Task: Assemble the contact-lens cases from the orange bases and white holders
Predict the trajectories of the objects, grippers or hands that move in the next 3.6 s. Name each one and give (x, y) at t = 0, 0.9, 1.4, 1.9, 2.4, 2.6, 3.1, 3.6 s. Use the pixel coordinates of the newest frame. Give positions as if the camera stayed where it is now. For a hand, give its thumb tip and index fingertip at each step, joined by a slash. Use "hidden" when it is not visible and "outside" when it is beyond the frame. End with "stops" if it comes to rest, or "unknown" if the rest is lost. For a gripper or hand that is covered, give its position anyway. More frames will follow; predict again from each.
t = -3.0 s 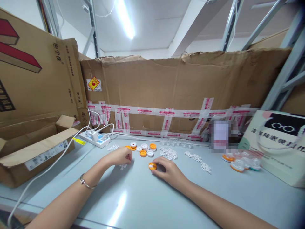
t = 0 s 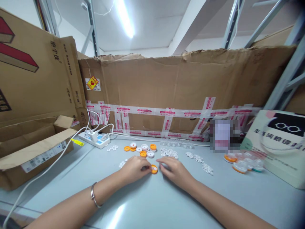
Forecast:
orange round base: (154, 169) (153, 169) (154, 170) (153, 169) (157, 163) stops
white round holder: (151, 154) (151, 154) (151, 154) (151, 154) (149, 154) (150, 154) (152, 156) (153, 160)
left hand: (151, 170)/(152, 170) (152, 173)/(154, 168) (142, 156)/(144, 154) (147, 159)/(149, 151) (148, 158)/(149, 160) (149, 155)/(148, 157) (152, 158)/(155, 151) (154, 161)/(156, 157)
right hand: (162, 165)/(156, 163) (172, 159)/(171, 162) (160, 164)/(163, 164) (153, 175)/(152, 165) (155, 169)/(156, 161) (156, 166)/(157, 159) (156, 165)/(153, 157) (155, 166)/(152, 159)

